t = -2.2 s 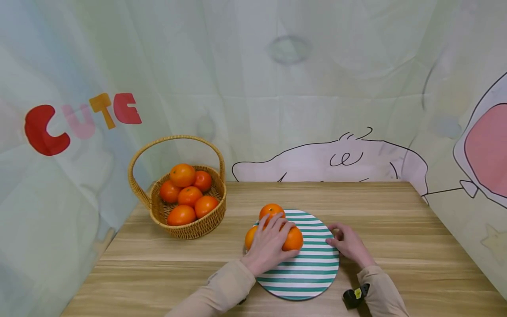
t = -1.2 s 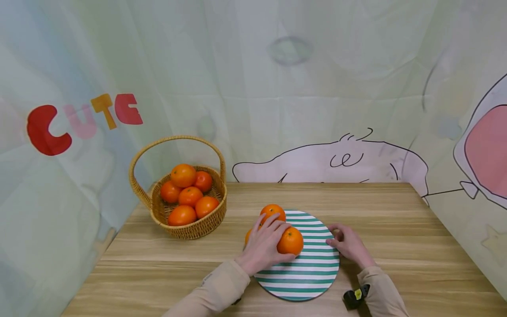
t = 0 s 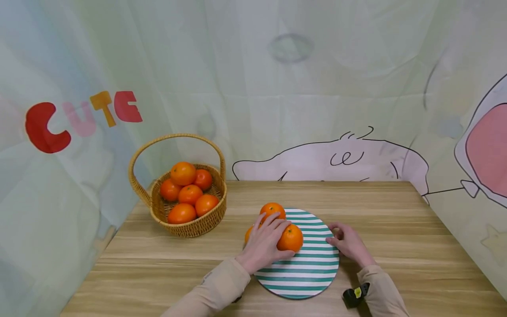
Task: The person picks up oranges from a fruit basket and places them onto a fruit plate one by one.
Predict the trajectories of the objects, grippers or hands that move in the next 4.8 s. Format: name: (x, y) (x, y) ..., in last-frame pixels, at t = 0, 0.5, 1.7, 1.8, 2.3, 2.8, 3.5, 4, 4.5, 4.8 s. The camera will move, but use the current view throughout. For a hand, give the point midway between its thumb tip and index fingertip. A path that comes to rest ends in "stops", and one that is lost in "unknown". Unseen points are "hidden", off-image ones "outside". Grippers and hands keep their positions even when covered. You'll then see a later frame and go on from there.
left hand: (283, 236) (283, 236) (262, 211) (254, 206) (200, 192) (184, 200) (182, 206) (184, 206) (184, 201) (183, 199)

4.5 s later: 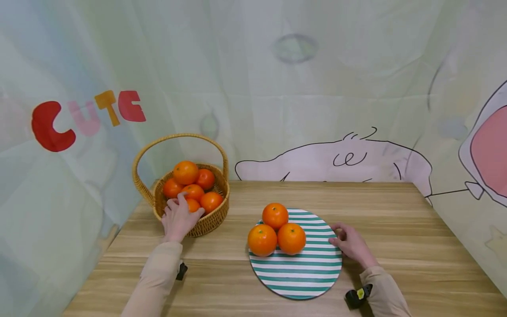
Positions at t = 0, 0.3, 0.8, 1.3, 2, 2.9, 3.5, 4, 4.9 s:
orange: (188, 209) (187, 206) (188, 201) (200, 201) (220, 210) (256, 230) (272, 244) (280, 255) (281, 265)
left hand: (187, 200) (186, 198) (189, 195) (195, 191) (217, 205) (253, 226) (269, 240) (278, 251) (280, 263)

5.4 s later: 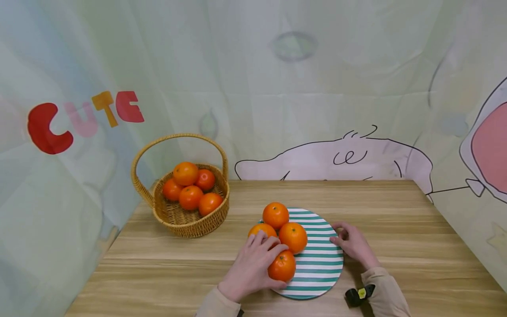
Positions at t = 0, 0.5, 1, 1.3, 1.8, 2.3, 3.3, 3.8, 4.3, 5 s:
left hand: (278, 264) (278, 263) (277, 262) (277, 262) (277, 262) (278, 262) (233, 203) (212, 194) (207, 195) (208, 193)

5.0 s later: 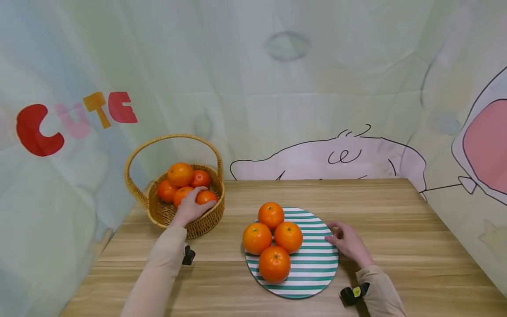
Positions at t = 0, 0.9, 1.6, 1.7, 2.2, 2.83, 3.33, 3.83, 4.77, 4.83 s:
orange: (206, 200) (209, 199) (221, 211) (224, 211) (242, 204) (257, 194) (272, 185) (280, 185) (292, 200) (293, 201)
left hand: (203, 194) (203, 196) (218, 205) (222, 205) (239, 201) (254, 188) (269, 182) (277, 182) unknown

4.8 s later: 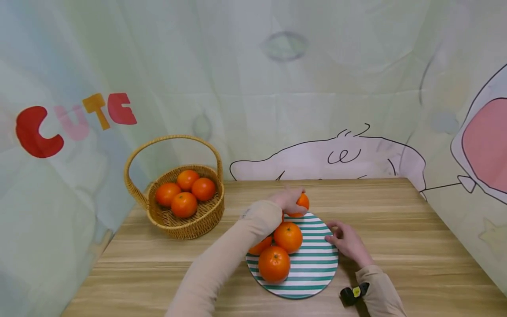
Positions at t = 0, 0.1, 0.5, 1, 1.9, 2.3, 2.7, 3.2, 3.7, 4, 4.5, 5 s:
orange: (291, 200) (292, 201) (297, 208) (297, 212) stops

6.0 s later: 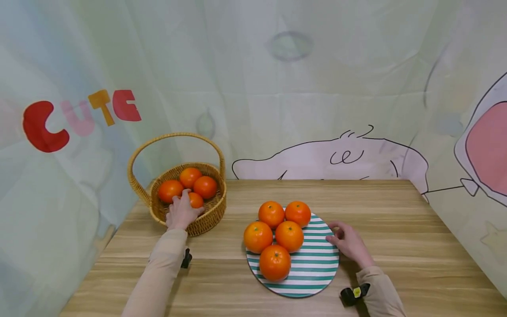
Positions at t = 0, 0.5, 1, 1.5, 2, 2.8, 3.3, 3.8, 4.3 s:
orange: (192, 203) (192, 199) (202, 194) (215, 196) (232, 202) (254, 205) (274, 218) (290, 230) (300, 241)
left hand: (189, 198) (187, 195) (196, 191) (210, 191) (227, 196) (250, 201) (272, 214) (287, 228) (293, 238)

